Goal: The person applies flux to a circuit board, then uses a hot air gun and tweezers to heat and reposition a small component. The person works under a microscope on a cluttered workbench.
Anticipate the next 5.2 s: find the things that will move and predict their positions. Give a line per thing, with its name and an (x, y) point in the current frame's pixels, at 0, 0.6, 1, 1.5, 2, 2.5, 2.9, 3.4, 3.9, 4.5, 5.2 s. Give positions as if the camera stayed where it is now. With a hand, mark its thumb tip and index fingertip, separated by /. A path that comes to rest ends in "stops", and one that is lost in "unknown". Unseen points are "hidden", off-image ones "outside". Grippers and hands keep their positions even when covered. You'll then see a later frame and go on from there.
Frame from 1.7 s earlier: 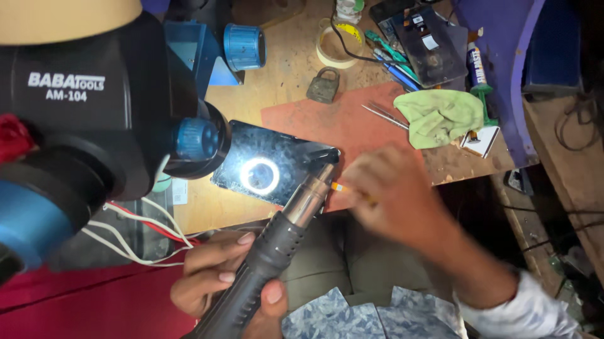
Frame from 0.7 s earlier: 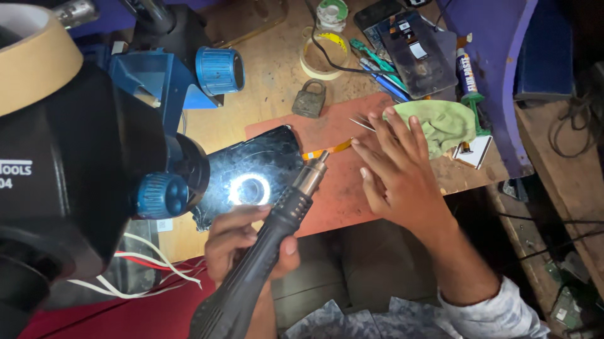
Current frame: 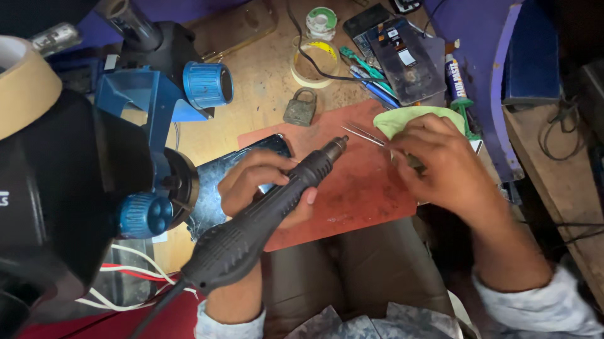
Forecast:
black hot air gun: (260, 217) (262, 186) (254, 192) (252, 191) (243, 197) (238, 192) (239, 194) (240, 186) (238, 186) (253, 195) (254, 199)
old metal padlock: (300, 109) (300, 109) (300, 109) (300, 109) (300, 109) (300, 109) (300, 109) (300, 109) (323, 137) (334, 157) (334, 157)
metal tweezers: (370, 137) (370, 137) (370, 137) (370, 137) (370, 137) (370, 137) hidden hidden hidden (361, 118) (380, 103)
left hand: (316, 182)/(281, 176) (320, 162)/(291, 148) (313, 169)/(283, 153) (307, 166)/(268, 149) (302, 166)/(264, 151) (297, 166)/(258, 151) (297, 164)/(260, 151) (296, 156)/(253, 146) (295, 155)/(251, 144) (309, 161)/(275, 148) (311, 163)/(276, 149)
right hand: (397, 162)/(391, 150) (388, 172)/(388, 165) (358, 147)/(362, 137) (393, 161)/(397, 155) (369, 153)/(355, 142) (373, 153)/(363, 143) (357, 160)/(343, 139) (327, 136)/(326, 115) (334, 158)/(323, 123) (383, 152)/(359, 138) (390, 125)/(390, 115)

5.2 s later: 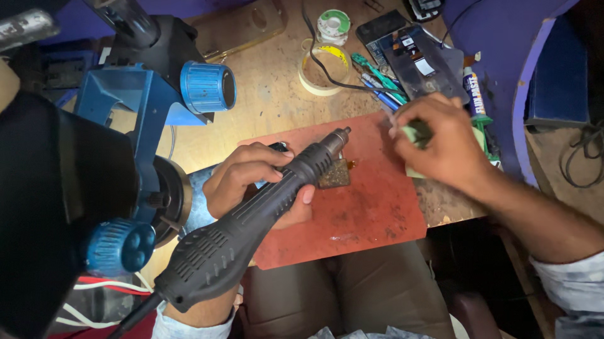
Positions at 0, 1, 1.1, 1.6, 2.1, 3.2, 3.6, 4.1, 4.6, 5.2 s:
metal tweezers: (394, 121) (428, 162) stops
flux syringe with green plunger: (477, 104) (477, 104) (477, 104) (478, 117) (507, 123) (444, 129) (439, 132) (438, 132) (440, 136) (486, 155)
left hand: (312, 182)/(274, 168) (311, 179)/(273, 162) (311, 179)/(273, 161) (311, 186)/(272, 167) (311, 185)/(272, 168) (318, 191)/(278, 173) (320, 189)/(280, 171) stops
right hand: (398, 138)/(398, 127) (453, 118)/(444, 101) (492, 113)/(475, 95) (494, 127)/(462, 117) (520, 132)/(487, 111) (510, 87)/(457, 155) (494, 94)/(450, 158) (493, 97)/(451, 156) (495, 101)/(456, 159) (475, 196)/(480, 174)

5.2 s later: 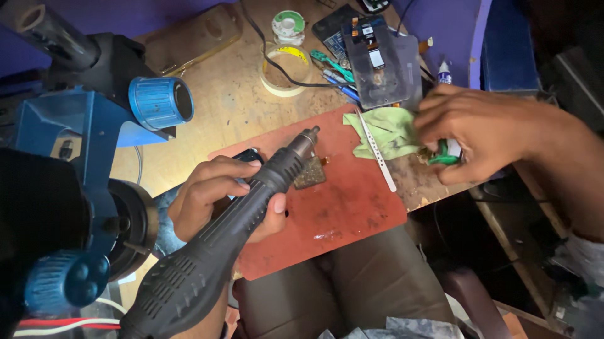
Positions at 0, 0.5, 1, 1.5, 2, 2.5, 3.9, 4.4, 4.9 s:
metal tweezers: (377, 152) (377, 152) (357, 162) (364, 162) (387, 124) (373, 165) (352, 189) (351, 188) (363, 182)
flux syringe with green plunger: (444, 137) (443, 106) stops
right hand: (441, 177)/(443, 156) (398, 150)/(367, 141) (398, 145)/(374, 136) (398, 151)/(367, 141) (401, 121)/(384, 113) (362, 168)/(363, 155) (353, 186)/(358, 176) (354, 190)/(358, 179) (364, 190)/(361, 175)

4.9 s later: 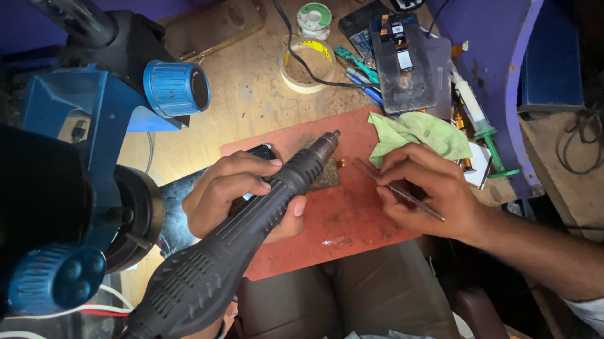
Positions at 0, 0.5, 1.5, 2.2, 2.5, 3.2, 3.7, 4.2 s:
black hot air gun: (229, 239) (230, 240) (230, 232) (229, 230) (230, 230) (253, 201) (252, 152) (254, 183)
metal tweezers: (400, 191) (401, 190) (400, 163) (400, 158) stops
left hand: (306, 191)/(262, 180) (306, 191)/(262, 180) (308, 190)/(268, 177) (311, 191)/(273, 178) (310, 195)/(274, 180) (347, 161)/(297, 155) (341, 146)/(290, 144) (331, 184)/(298, 161)
right hand: (385, 196)/(383, 181) (385, 192)/(386, 177) (386, 174)/(382, 161) (387, 172)/(380, 160) (387, 172)/(380, 160) (386, 166)/(379, 154) (385, 170)/(378, 157) (390, 170)/(381, 156)

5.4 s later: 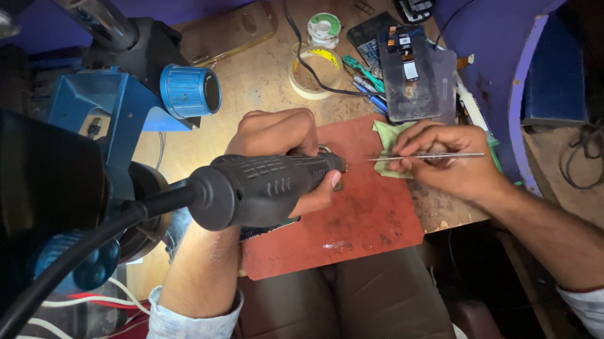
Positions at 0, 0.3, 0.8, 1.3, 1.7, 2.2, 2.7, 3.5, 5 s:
black hot air gun: (264, 186) (265, 187) (273, 190) (275, 192) (277, 196) stops
metal tweezers: (427, 156) (415, 162) (410, 163) stops
left hand: (330, 179)/(300, 158) (331, 178)/(301, 155) (334, 183)/(303, 159) stops
right hand: (405, 164)/(402, 157) (402, 169)/(401, 163) (398, 171)/(395, 163) (396, 173)/(392, 165) (394, 173)/(392, 166) (395, 173)/(391, 165) (394, 175)/(390, 167) (395, 175)/(392, 166) (398, 174)/(396, 166)

